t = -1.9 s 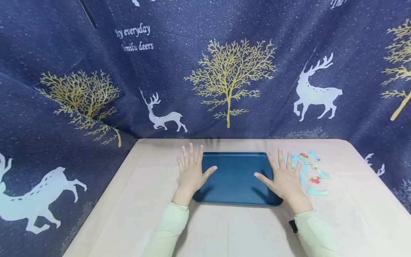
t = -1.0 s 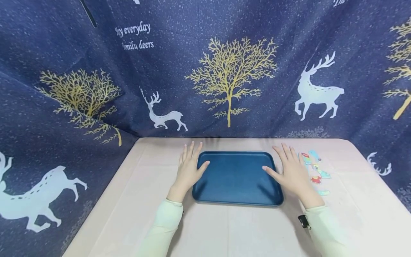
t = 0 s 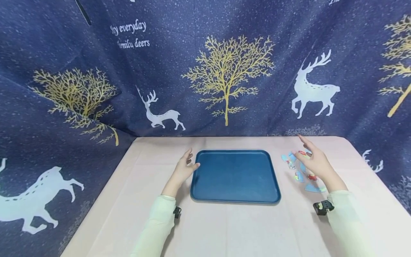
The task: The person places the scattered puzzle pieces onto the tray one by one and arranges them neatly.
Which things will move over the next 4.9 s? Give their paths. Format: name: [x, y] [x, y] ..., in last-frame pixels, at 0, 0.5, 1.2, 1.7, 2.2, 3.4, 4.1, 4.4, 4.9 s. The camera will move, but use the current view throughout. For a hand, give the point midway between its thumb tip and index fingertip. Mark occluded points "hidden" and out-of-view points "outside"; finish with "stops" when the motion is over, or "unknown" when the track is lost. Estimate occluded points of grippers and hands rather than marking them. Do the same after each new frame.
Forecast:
small light blue puzzle piece: [292, 157] [292, 157] [292, 157] [292, 155] [293, 154] [288, 152] [261, 142] [246, 142] [226, 146]
left hand: [194, 156] [192, 160] [193, 168] stops
right hand: [297, 142] [296, 144] [294, 151] [292, 154] [292, 155] [293, 147] [265, 139] [249, 140] [228, 143]

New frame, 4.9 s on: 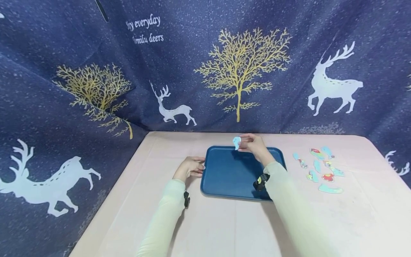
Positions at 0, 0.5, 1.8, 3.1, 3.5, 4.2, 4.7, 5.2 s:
small light blue puzzle piece: [237, 142] [222, 147] [212, 154] stops
right hand: [239, 140] [224, 145] [213, 152] [223, 142] [240, 136] [280, 131] [302, 135] [319, 143]

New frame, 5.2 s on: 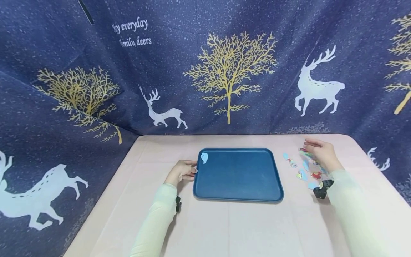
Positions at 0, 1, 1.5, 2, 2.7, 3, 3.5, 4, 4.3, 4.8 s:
red and green puzzle piece: [305, 153] [304, 152] [304, 152] [304, 151] [297, 147] [289, 143] [266, 140] [238, 144] [225, 147] [214, 154]
right hand: [306, 142] [306, 151] [307, 152] [307, 152] [301, 144] [293, 140] [269, 139] [242, 143] [228, 146] [215, 153]

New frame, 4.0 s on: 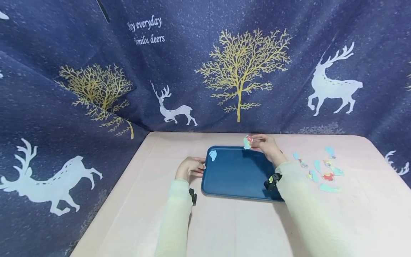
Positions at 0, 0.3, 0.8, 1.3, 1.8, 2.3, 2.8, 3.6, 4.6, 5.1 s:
red and green puzzle piece: [248, 142] [235, 146] [223, 152] stops
right hand: [251, 141] [238, 145] [224, 151] [223, 152] [223, 153] [223, 152] [226, 146] [259, 137] [300, 147] [302, 157]

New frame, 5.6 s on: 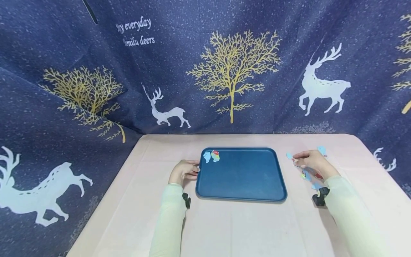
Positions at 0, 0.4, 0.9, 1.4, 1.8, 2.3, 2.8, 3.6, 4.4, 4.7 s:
long blue patterned puzzle piece: [293, 158] [291, 157] [289, 155] [281, 149] [268, 145] [250, 146] [232, 151] [223, 157] stops
right hand: [294, 159] [294, 159] [292, 152] [285, 144] [273, 141] [254, 142] [234, 147] [226, 153] stops

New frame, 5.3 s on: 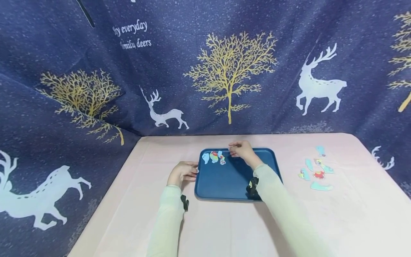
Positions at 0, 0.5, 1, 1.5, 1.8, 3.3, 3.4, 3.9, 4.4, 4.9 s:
right hand: [229, 147] [253, 136] [289, 131] [314, 137] [323, 142] [322, 151] [323, 152] [324, 152] [322, 151] [320, 147]

